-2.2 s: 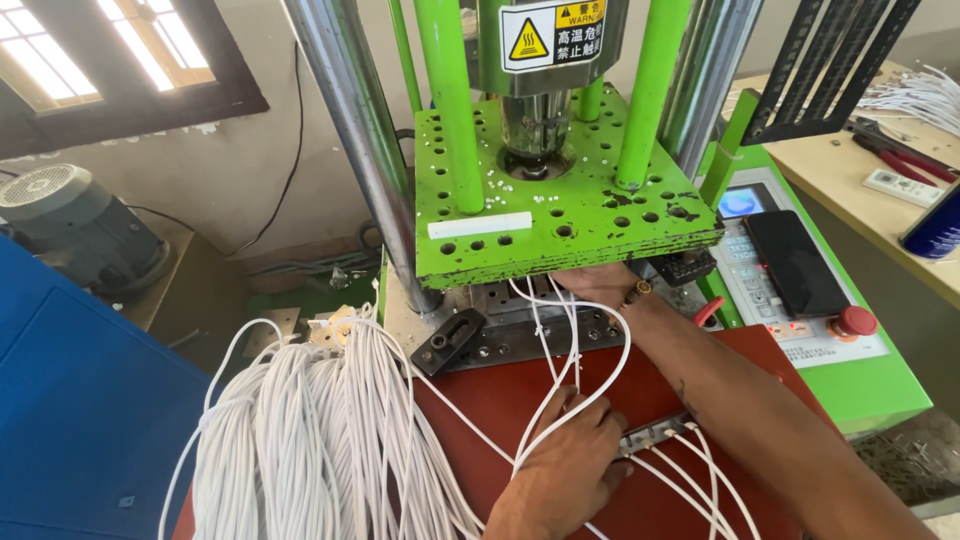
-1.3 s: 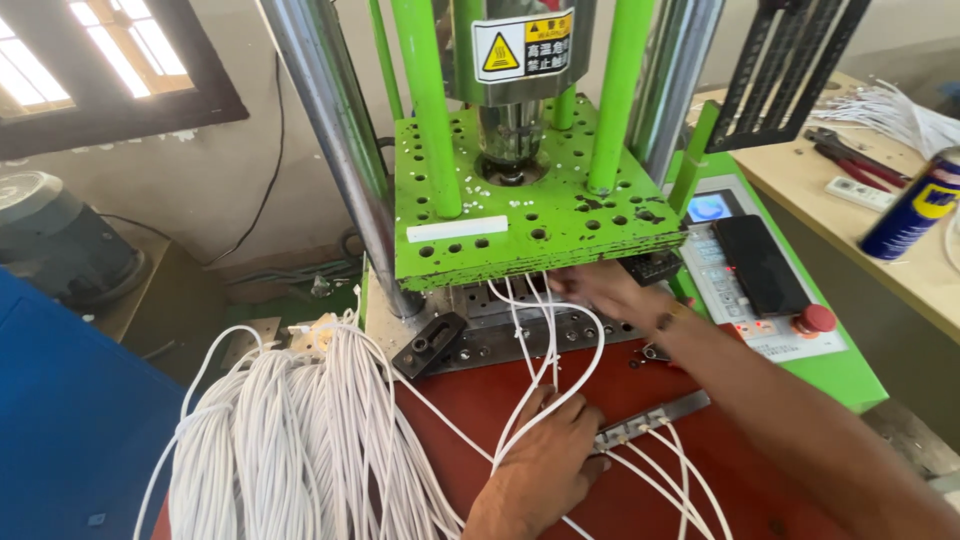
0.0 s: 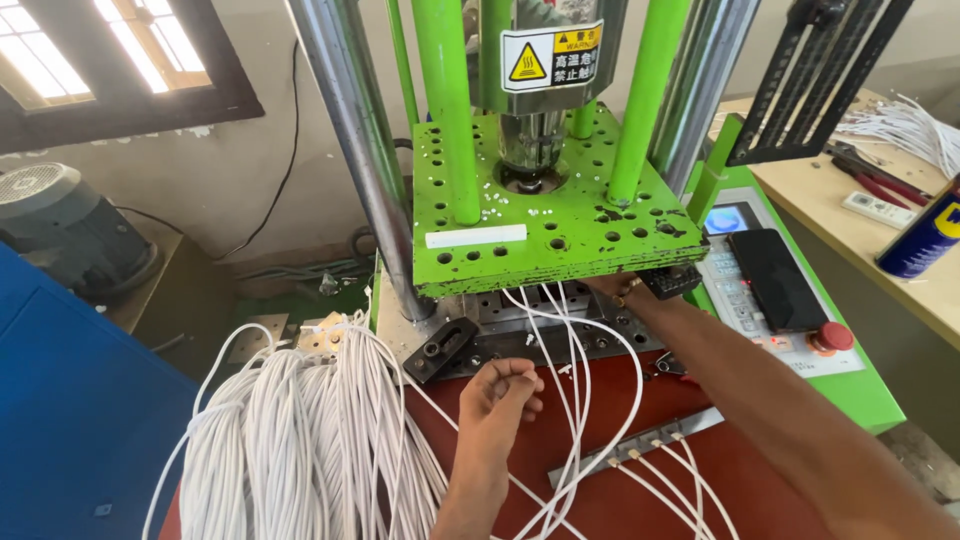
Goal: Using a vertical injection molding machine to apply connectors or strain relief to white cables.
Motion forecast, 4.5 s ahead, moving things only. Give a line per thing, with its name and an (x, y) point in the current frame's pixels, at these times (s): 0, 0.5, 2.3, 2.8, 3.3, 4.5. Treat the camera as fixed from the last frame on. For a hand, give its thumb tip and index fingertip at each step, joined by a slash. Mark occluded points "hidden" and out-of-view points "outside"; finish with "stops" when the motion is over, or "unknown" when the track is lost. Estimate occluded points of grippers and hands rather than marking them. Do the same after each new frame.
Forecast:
slotted metal connector holder bar: (638, 445) (638, 445) (612, 491) (607, 448) (552, 346) hidden
slotted metal connector holder bar: hidden (543, 287) (554, 429) stops
bunch of four white cables: (576, 375) (630, 428) hidden hidden hidden hidden
bunch of four white cables: (682, 495) (682, 495) outside (676, 530) (604, 443) (581, 370)
left hand: (529, 379)/(532, 370) (543, 374)/(531, 364) outside outside/(615, 530) (615, 438)/(629, 439) (530, 308)/(534, 327)
right hand: (563, 256)/(564, 231) (564, 280)/(575, 282) (705, 468)/(656, 444) (717, 436)/(684, 404) (618, 348)/(596, 326) (556, 308)/(545, 292)

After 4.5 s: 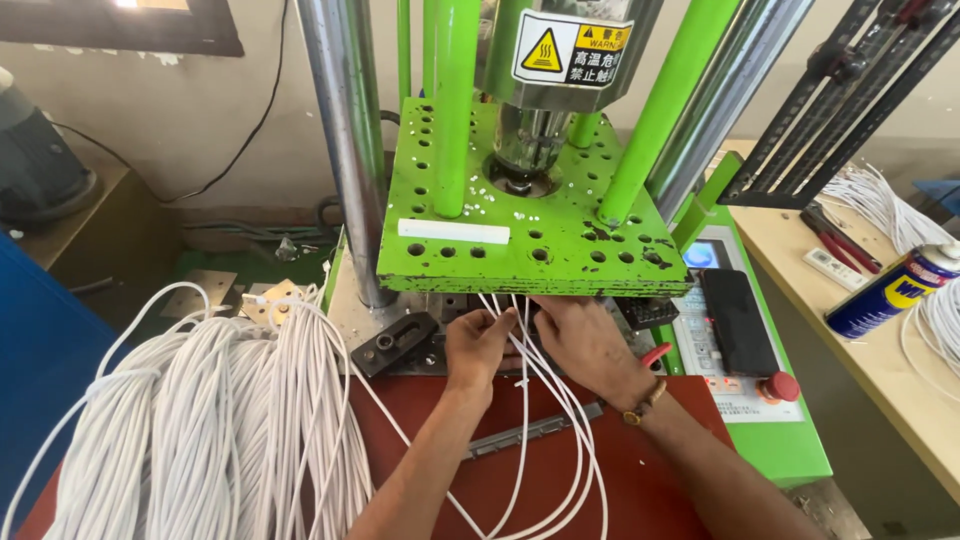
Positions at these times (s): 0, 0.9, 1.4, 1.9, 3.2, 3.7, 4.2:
left hand: (512, 309)/(513, 330) (490, 300)/(498, 322) (486, 298)/(495, 318) (494, 303)/(478, 308) (509, 320)/(495, 305) (506, 327)/(507, 289) (512, 323)/(512, 292)
right hand: (543, 314)/(534, 295) (520, 310)/(516, 294) (492, 308)/(498, 303) (552, 305)/(559, 303) (555, 298)/(552, 297) (550, 293)/(563, 311) (533, 312)/(552, 333)

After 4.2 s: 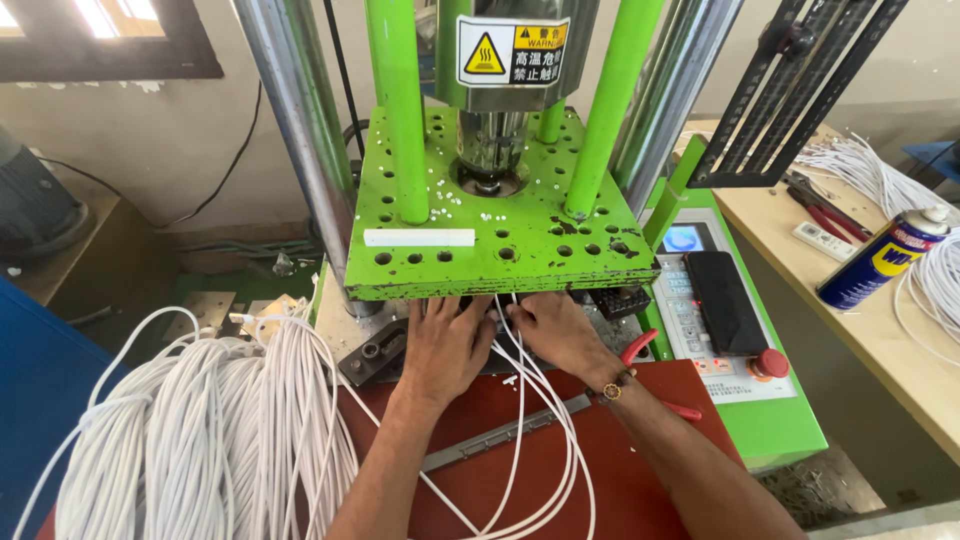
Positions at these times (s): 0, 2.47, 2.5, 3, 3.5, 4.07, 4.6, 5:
bunch of four white cables: (540, 387) (561, 396) stops
pair of white cables: hidden (480, 510) (480, 510) (480, 510) (480, 510) outside outside outside

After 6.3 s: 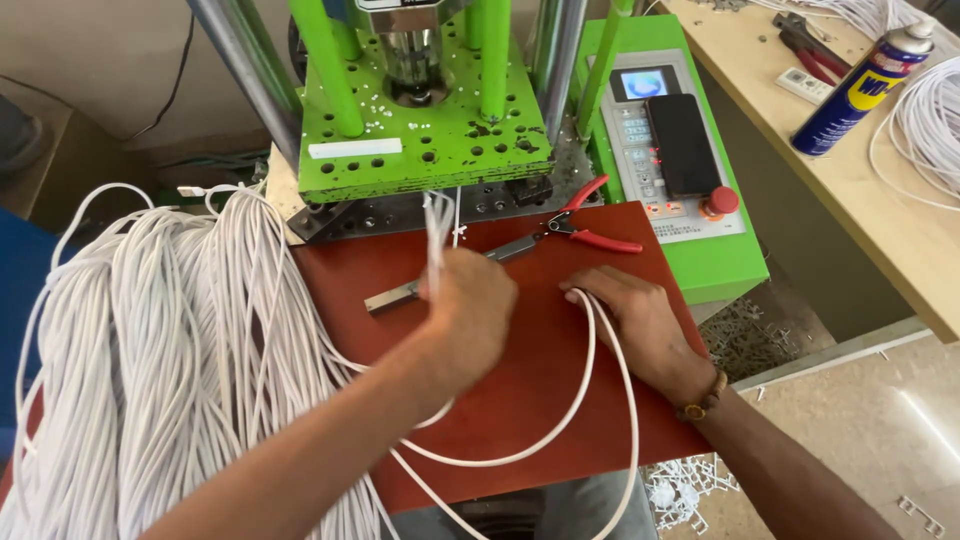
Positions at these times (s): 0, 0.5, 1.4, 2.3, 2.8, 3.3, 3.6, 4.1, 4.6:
slotted metal connector holder bar: (420, 288) (439, 284) (541, 280) (487, 287) (496, 285) (500, 288) stops
bunch of four white cables: (439, 247) (450, 350) stops
pair of white cables: (606, 382) (610, 374) (620, 369) (568, 378) (570, 381) (572, 377) (588, 377) (573, 378) (569, 377)
left hand: (466, 316)/(466, 303) (491, 282)/(493, 279) (522, 308)/(495, 274) (483, 302)/(472, 280) (476, 306)/(465, 284) (476, 311)/(465, 287) stops
right hand: (575, 302)/(573, 288) (576, 298)/(573, 279) (592, 277)/(593, 264) (508, 292)/(497, 275) (509, 290)/(515, 251) (517, 293)/(520, 271) (524, 292)/(517, 279) (522, 295)/(508, 275) (534, 296)/(520, 275)

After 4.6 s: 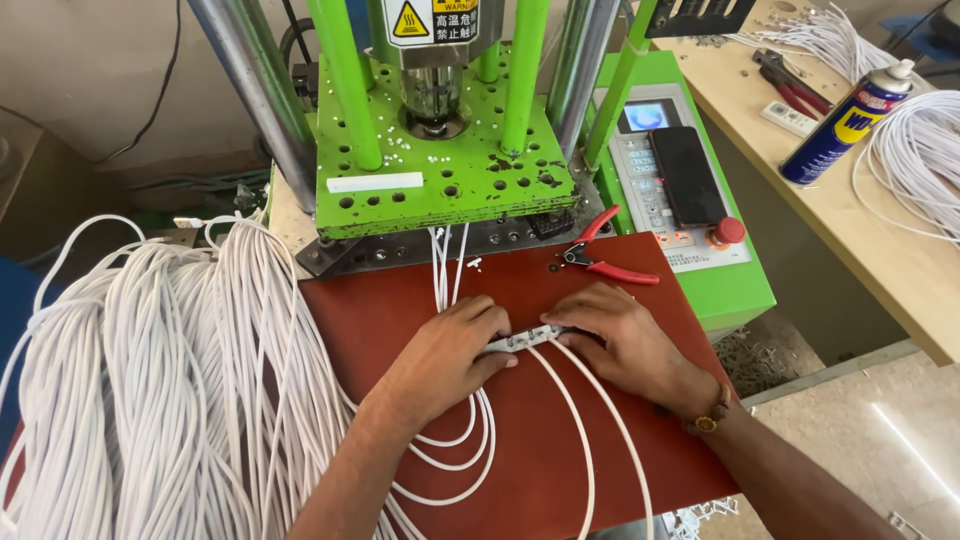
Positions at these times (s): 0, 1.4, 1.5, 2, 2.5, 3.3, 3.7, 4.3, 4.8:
pair of white cables: (603, 426) (578, 416) (577, 416) (577, 415) (576, 417) (578, 417) (579, 417) (574, 413) (573, 412)
right hand: (565, 341)/(549, 319) (560, 352)/(548, 341) (558, 351)/(548, 340) (557, 347)/(555, 334) (567, 346)/(546, 337) (562, 352)/(553, 338) (563, 353)/(550, 338) (560, 351)/(557, 337) (558, 340)/(558, 324)

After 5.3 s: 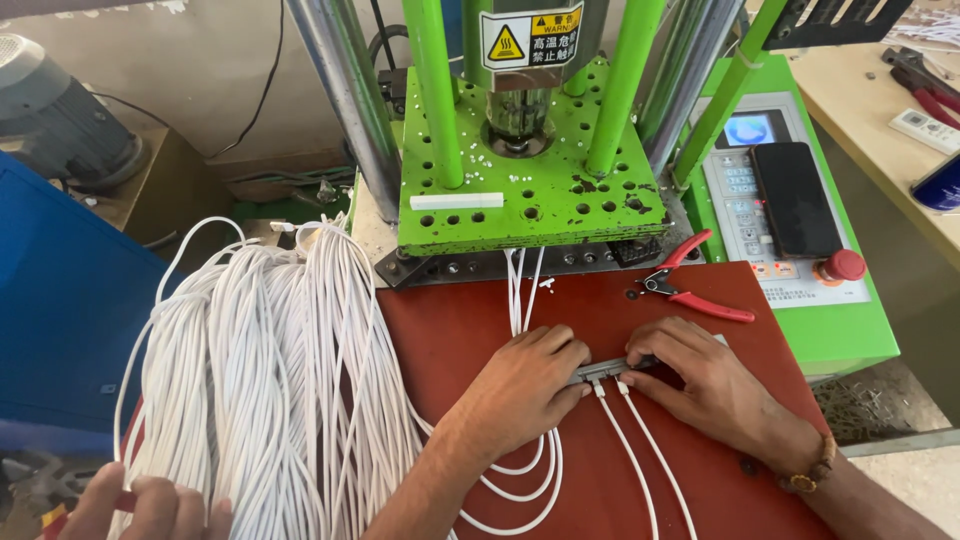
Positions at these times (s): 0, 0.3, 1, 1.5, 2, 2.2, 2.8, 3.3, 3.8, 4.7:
slotted metal connector holder bar: (612, 368) (613, 367) (617, 368) (618, 366) (617, 366) (623, 365) (620, 367) (619, 366) (615, 370) (607, 388)
bunch of four white cables: (549, 447) (549, 447) (549, 447) (549, 447) (549, 447) (549, 447) (549, 447) (549, 447) (549, 447) (535, 341)
left hand: (582, 393)/(576, 369) (581, 393)/(575, 369) (584, 393)/(579, 368) (582, 393)/(576, 369) (583, 394)/(578, 370) (591, 393)/(586, 367) (587, 394)/(583, 367) (584, 394)/(580, 370) (590, 397)/(577, 374) (556, 367)/(557, 349)
right hand: (627, 383)/(634, 357) (625, 382)/(635, 358) (629, 381)/(641, 359) (628, 381)/(641, 361) (631, 380)/(641, 358) (636, 381)/(644, 357) (635, 383)/(643, 361) (635, 381)/(643, 360) (629, 385)/(637, 365) (536, 222)/(549, 198)

